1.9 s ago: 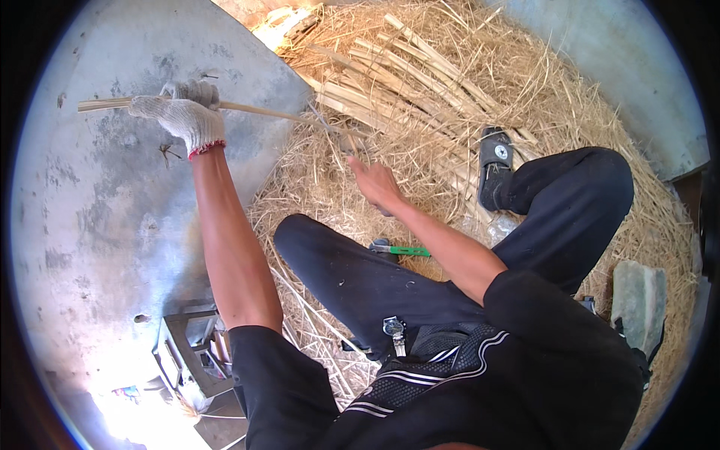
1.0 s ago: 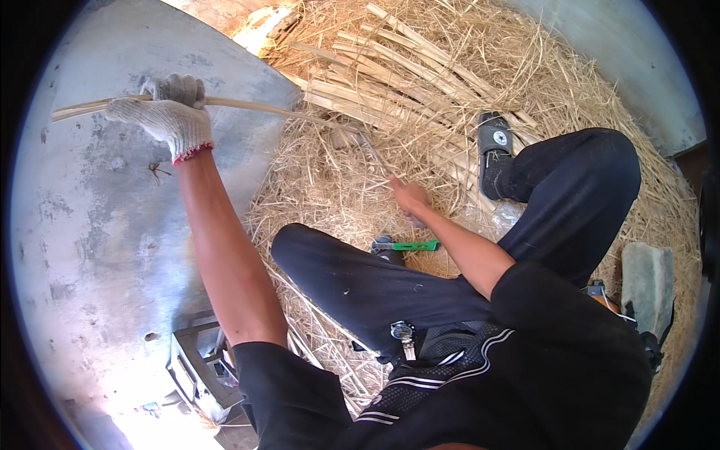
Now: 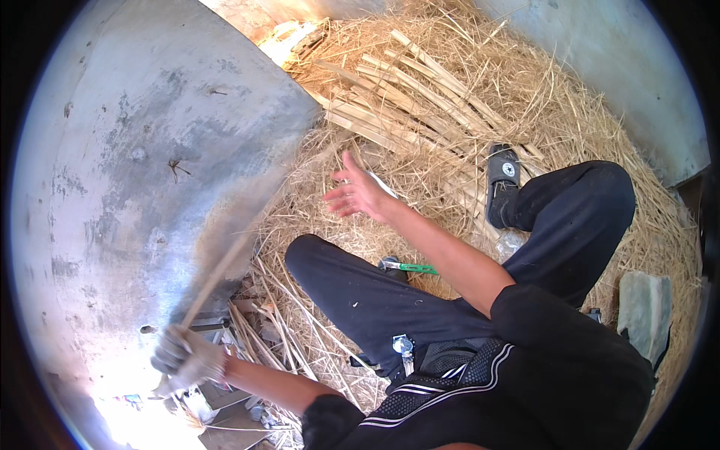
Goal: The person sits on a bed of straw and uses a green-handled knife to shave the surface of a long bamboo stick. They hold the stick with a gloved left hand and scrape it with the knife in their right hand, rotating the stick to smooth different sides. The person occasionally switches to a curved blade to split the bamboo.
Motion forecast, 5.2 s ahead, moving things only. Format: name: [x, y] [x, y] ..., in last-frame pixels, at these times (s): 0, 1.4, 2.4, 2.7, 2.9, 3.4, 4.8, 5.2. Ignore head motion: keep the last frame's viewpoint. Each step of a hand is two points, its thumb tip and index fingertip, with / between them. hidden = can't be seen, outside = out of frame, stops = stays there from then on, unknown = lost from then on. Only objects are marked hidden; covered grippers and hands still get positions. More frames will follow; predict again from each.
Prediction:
long bamboo strip: [219, 272] [303, 222] [216, 174] [232, 146] [236, 123] [237, 124] [249, 95] [243, 101]
long machete with brown handle: [388, 189] hidden [399, 211] [395, 203] [408, 168] [392, 145] [393, 185] [362, 190]
left hand: [154, 398]/[175, 373] [303, 249]/[292, 231] [265, 156]/[265, 158] [291, 143]/[290, 145] [292, 132]/[290, 136] [293, 131]/[291, 146] [301, 117]/[298, 123] [292, 117]/[290, 123]
right hand: [345, 157]/[334, 182] [300, 181]/[304, 196] [429, 247]/[439, 236] [417, 237]/[426, 232] [417, 175]/[431, 197] [409, 159]/[440, 173] [398, 199]/[414, 211] [369, 208]/[386, 225]

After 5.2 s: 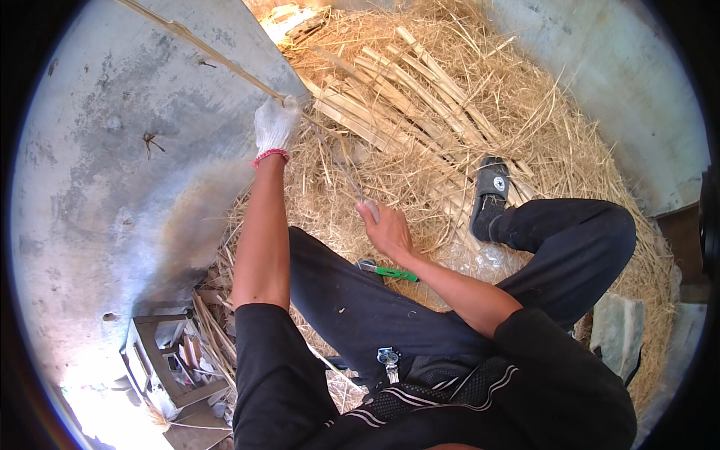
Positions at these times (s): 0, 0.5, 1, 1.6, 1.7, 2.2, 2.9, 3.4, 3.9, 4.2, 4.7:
long bamboo strip: [240, 72] [228, 80] [240, 68] [247, 74] [224, 77] [224, 95] [241, 152] [263, 256] [306, 286] [297, 262] [290, 253]
long machete with brown handle: [354, 187] [375, 177] [367, 154] [360, 170] [365, 169] [380, 183] [384, 215] stops
left hand: [290, 97]/[286, 103] [280, 100]/[278, 109] [291, 96]/[288, 102] [290, 98]/[288, 107] [284, 100]/[284, 109] [279, 108]/[277, 121] [159, 220]/[168, 208] [266, 349]/[277, 340] [318, 300]/[327, 284] [312, 264]/[308, 255] [309, 267]/[297, 244]
right hand: [359, 207]/[373, 226] [384, 219]/[389, 229] [377, 186]/[385, 201] [370, 190]/[382, 209] [372, 188]/[384, 209] [382, 191]/[393, 210] [372, 156]/[365, 166] [328, 121]/[305, 144] [296, 167]/[284, 195] [403, 272]/[399, 261] [398, 282]/[396, 270]

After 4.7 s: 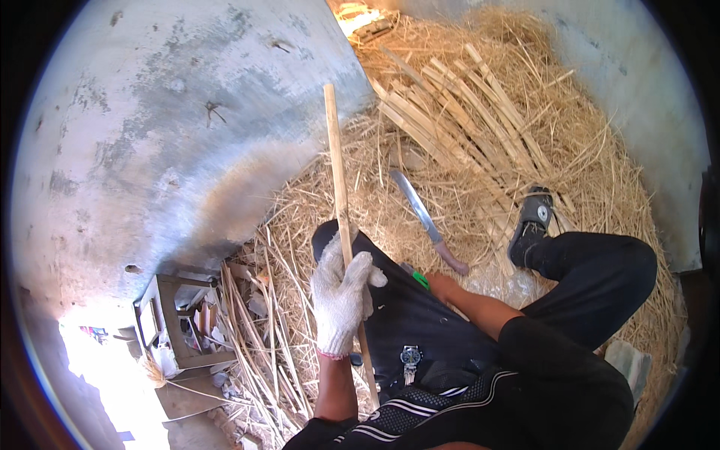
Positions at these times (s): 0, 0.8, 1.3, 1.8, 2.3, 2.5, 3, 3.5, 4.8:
long bamboo strip: [345, 242] [360, 277] [383, 290] [353, 306] [375, 310] [406, 329] [380, 319] [355, 318] [369, 318]
green-handled knife: [421, 279] [420, 185] [424, 164] [511, 43] [417, 206] [515, 48] [420, 262] [491, 63] [477, 131]
left hand: [362, 257]/[352, 235] [335, 279]/[376, 306] [360, 287]/[383, 333] [333, 308]/[357, 351] [353, 310]/[367, 367] [384, 329]/[400, 374] [368, 325]/[393, 349] [336, 314]/[366, 347] [367, 321]/[404, 321]
right hand: [429, 291]/[429, 280] [427, 201]/[447, 172] [421, 168]/[454, 157] [501, 50]/[499, 61] [412, 192]/[442, 175] [481, 66]/[489, 76] [406, 262]/[434, 228] [470, 74]/[475, 89] [456, 138]/[461, 132]

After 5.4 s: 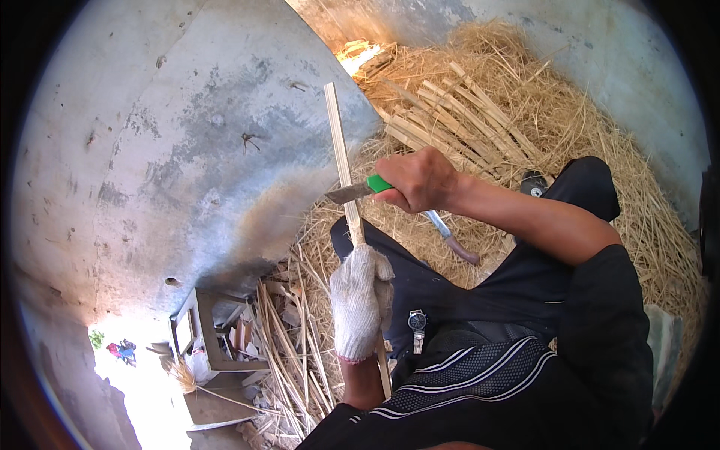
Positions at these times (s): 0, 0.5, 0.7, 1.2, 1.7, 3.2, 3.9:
long bamboo strip: [359, 242] [398, 260] [352, 238] [366, 246] [378, 259] [336, 207] [384, 240]
green-handled knife: [378, 183] [444, 32] [389, 97] [377, 149] [420, 32] [352, 170] [412, 38]
left hand: [362, 247]/[381, 271] [409, 272]/[409, 289] [357, 241]/[380, 259] [368, 256]/[390, 282] [385, 265]/[408, 289] [336, 202]/[345, 189] [384, 248]/[393, 234]
right hand: [374, 196]/[396, 179] [432, 37]/[439, 58] [391, 111]/[402, 116] [371, 165]/[392, 147] [415, 33]/[422, 56] [344, 173]/[359, 166] [400, 46]/[410, 62]

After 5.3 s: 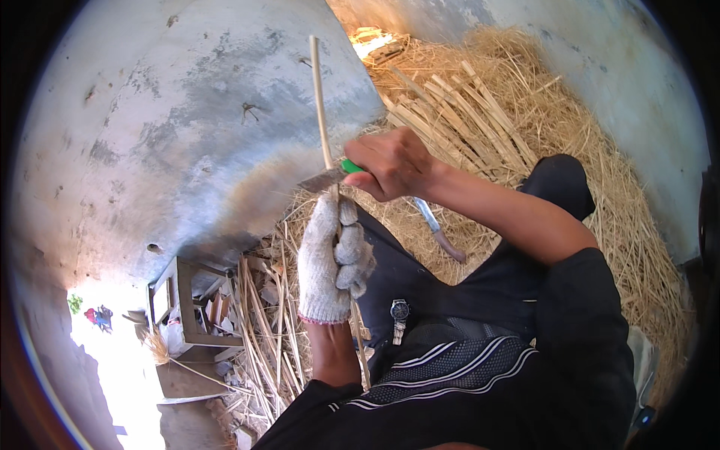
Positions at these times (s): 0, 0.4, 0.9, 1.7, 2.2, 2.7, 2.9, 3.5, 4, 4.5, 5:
long bamboo strip: [336, 202] [389, 220] [326, 188] [332, 197] [369, 222] [342, 197] [324, 179] [277, 135] [282, 142] [306, 121] [328, 112]
green-handled knife: [350, 168] [407, 25] [351, 169] [351, 158] [437, 18] [389, 63] [419, 37] [456, 68] [391, 134] [383, 132] [391, 121]
left hand: [319, 196]/[347, 213] [360, 218]/[382, 242] [309, 196]/[331, 202] [316, 199]/[341, 212] [365, 228]/[382, 239] [343, 199]/[351, 201] [323, 188]/[312, 180] [278, 144]/[286, 136] [276, 133]/[286, 133] [284, 95]/[308, 89] [322, 107]/[340, 114]
right hand: [342, 182]/[364, 163] [397, 28]/[406, 45] [345, 190]/[360, 167] [342, 177]/[365, 157] [427, 18]/[425, 48] [355, 68]/[360, 87] [392, 36]/[394, 54] [439, 55]/[438, 70] [368, 149]/[387, 148] [353, 150]/[379, 156] [369, 137]/[391, 132]

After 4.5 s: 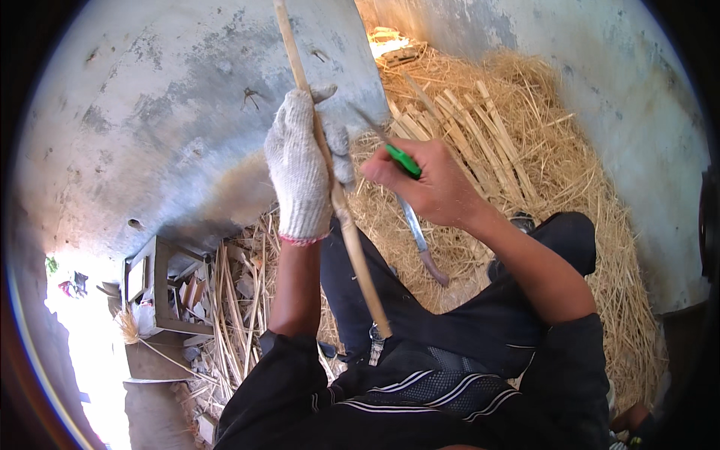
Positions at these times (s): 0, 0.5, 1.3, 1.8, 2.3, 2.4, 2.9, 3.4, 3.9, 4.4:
long bamboo strip: [317, 129] [343, 123] [402, 183] [384, 187] [322, 207] [323, 228] [363, 232] [336, 217] [340, 248] [339, 258]
green-handled knife: [401, 159] [412, 148] [440, 74] [452, 9] [508, 75] [492, 129] [460, 174] [361, 196] [362, 214] [393, 130]
left hand: [297, 95]/[325, 93] [338, 117]/[356, 128] [390, 248]/[401, 275] [361, 325]/[365, 340] [306, 336]/[318, 342] [306, 326]/[319, 333] [344, 313]/[350, 320] [340, 232]/[355, 241] [342, 269]/[353, 256] [354, 299]/[366, 293]
right hand: [365, 175]/[391, 182] [386, 163]/[410, 161] [434, 69]/[449, 88] [460, 8]/[469, 24] [493, 45]/[480, 65] [472, 37]/[449, 65] [439, 93]/[446, 111] [341, 206]/[354, 215] [362, 201]/[370, 200] [421, 119]/[427, 131]

